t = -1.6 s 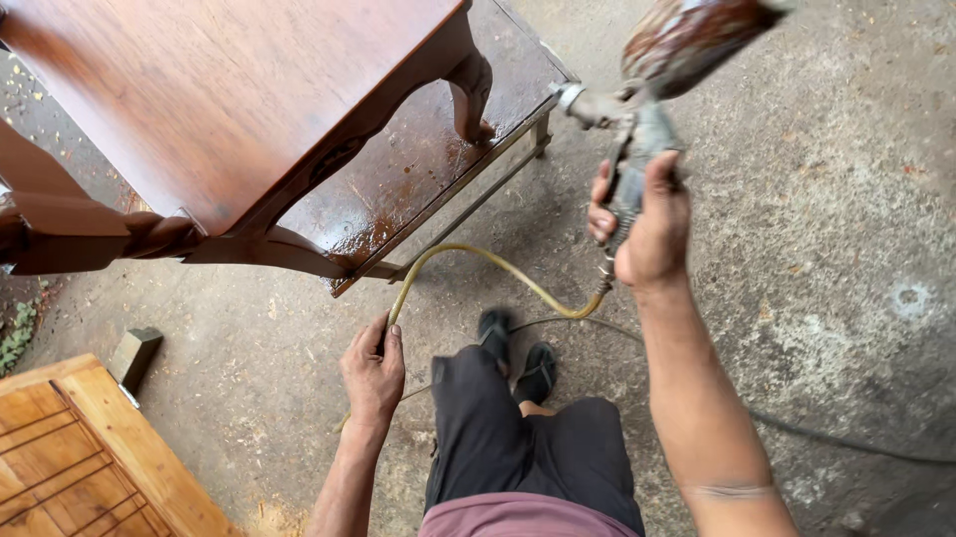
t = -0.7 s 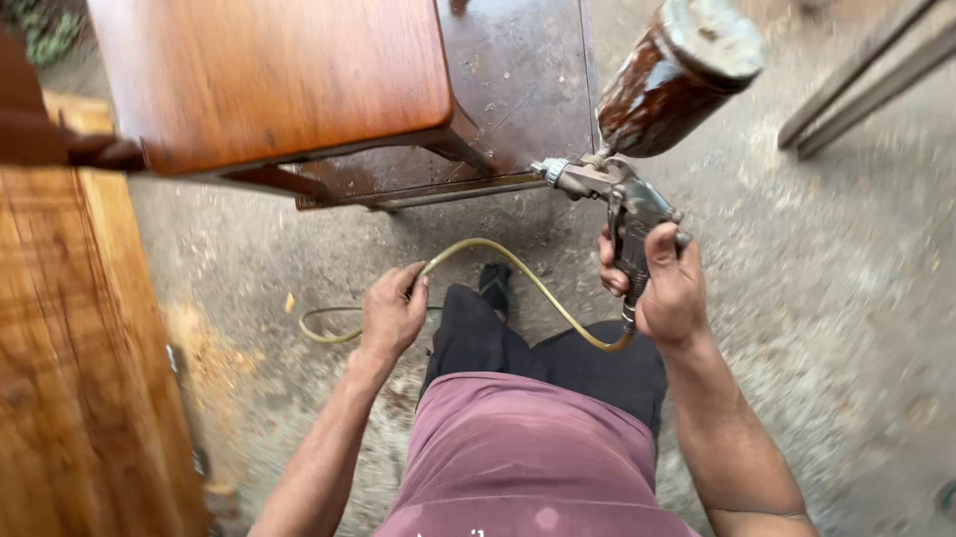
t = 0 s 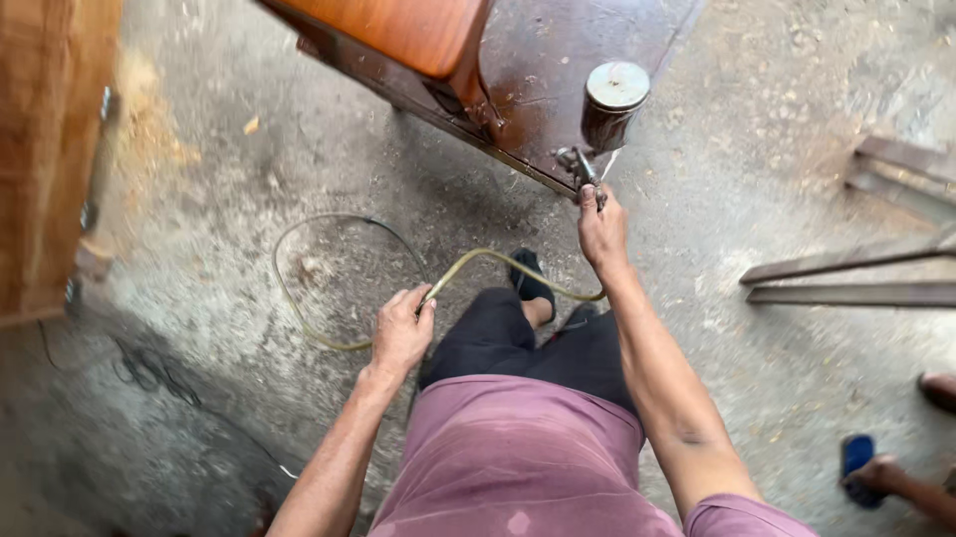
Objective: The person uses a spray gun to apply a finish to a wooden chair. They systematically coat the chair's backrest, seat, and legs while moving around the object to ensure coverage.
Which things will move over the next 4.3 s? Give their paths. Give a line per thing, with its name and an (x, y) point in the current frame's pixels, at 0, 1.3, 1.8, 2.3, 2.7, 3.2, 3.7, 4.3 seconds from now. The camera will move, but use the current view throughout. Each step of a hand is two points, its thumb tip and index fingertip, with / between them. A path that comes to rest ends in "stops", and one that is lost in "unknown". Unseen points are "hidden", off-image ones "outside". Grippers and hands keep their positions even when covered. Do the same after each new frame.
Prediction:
metal spray gun with paint cup: (600, 134) outside outside outside outside outside outside outside
yellow air hose: (490, 254) (814, 419) (824, 393) (856, 445) outside outside outside outside
left hand: (433, 304)/(431, 289) outside outside (837, 352)/(844, 340) outside outside outside outside
right hand: (585, 185)/(582, 198) (908, 439)/(896, 429) outside (925, 497)/outside outside outside outside outside

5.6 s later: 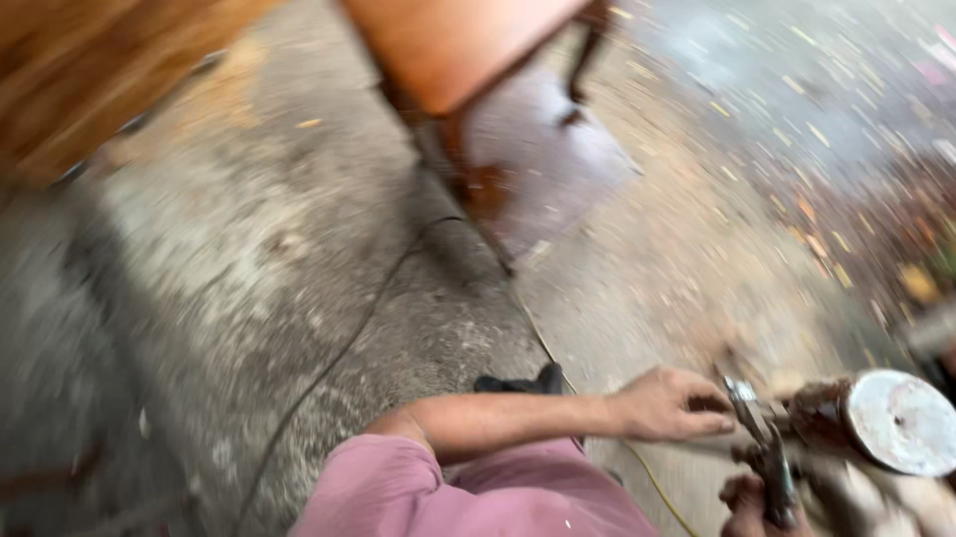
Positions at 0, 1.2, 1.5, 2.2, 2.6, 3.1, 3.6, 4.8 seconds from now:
metal spray gun with paint cup: (822, 425) (868, 486) (835, 508) (591, 524) (417, 479) (312, 382) (346, 491) outside
yellow air hose: (645, 470) (762, 390) (780, 388) (668, 457) (514, 414) (463, 358) hidden outside
left hand: (726, 428)/(727, 409) (788, 332)/(763, 318) (840, 306)/(840, 310) (759, 428)/(801, 479) (598, 454)/(596, 480) outside outside outside
right hand: (747, 459)/(750, 441) (792, 465)/(812, 475) (772, 463)/(786, 480) (581, 457)/(578, 485) (440, 434)/(427, 453) (371, 371)/(365, 366) (399, 456)/(373, 461) outside

